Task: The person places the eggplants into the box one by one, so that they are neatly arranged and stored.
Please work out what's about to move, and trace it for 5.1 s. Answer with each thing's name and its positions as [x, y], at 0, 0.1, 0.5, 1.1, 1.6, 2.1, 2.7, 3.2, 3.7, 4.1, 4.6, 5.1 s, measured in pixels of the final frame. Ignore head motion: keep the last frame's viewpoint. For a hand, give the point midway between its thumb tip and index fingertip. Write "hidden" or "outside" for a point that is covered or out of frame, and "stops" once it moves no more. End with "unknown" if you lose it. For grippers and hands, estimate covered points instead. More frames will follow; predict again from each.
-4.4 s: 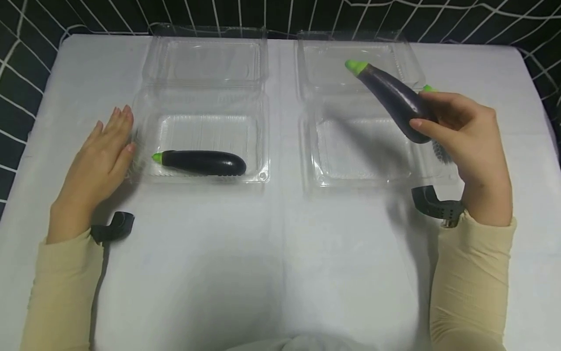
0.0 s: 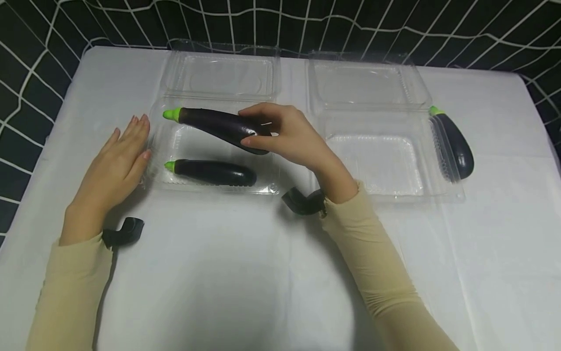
purple eggplant with green stem: [220, 127] [219, 128] [207, 132] [212, 139] [216, 147] stops
right hand: [258, 133] [255, 135] [244, 137] [246, 142] [247, 149] [249, 146] [259, 133] [271, 113] [286, 95] [294, 86] [297, 91] [293, 92]

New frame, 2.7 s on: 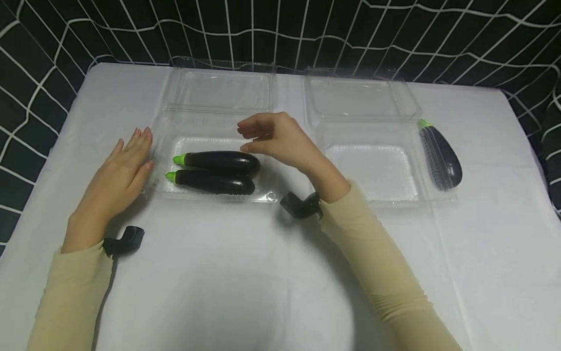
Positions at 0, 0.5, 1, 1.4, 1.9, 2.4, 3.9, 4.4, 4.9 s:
clear plastic clamshell box: [216, 143] [216, 143] [216, 143] [216, 143] [216, 143] [217, 138] [218, 124] [216, 121] [217, 119]
left hand: [175, 150] [174, 149] [168, 143] [167, 114] [184, 104] [189, 105] [183, 100] stops
right hand: [256, 143] [268, 124] [282, 108] [290, 99] [293, 104] [289, 105] [294, 85] [297, 68] [304, 39]

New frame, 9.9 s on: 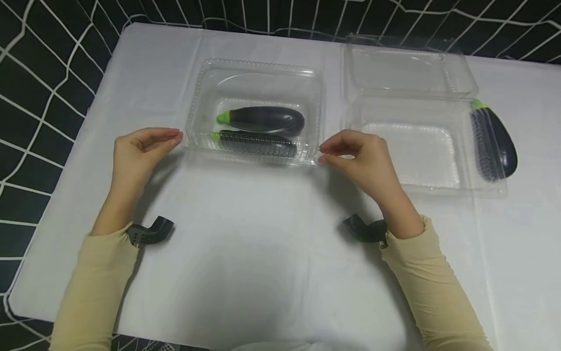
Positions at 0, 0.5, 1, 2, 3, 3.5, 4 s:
clear plastic clamshell box: [256, 110] [257, 108] [241, 103] [237, 102] stops
right hand: [329, 156] [324, 153] [314, 145] [305, 152] [310, 143] [309, 140] unknown

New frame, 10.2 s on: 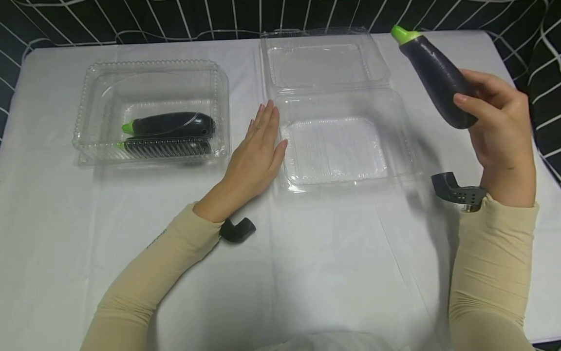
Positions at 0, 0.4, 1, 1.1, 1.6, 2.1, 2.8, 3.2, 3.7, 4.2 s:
purple eggplant with green stem: [438, 79] [418, 88] [389, 105] [382, 110] [365, 125] [353, 138] [343, 148] [341, 149] [337, 155] [337, 155]
right hand: [446, 94] [430, 101] [407, 116] [402, 119] [382, 131] [370, 142] [356, 151] [354, 152] stops

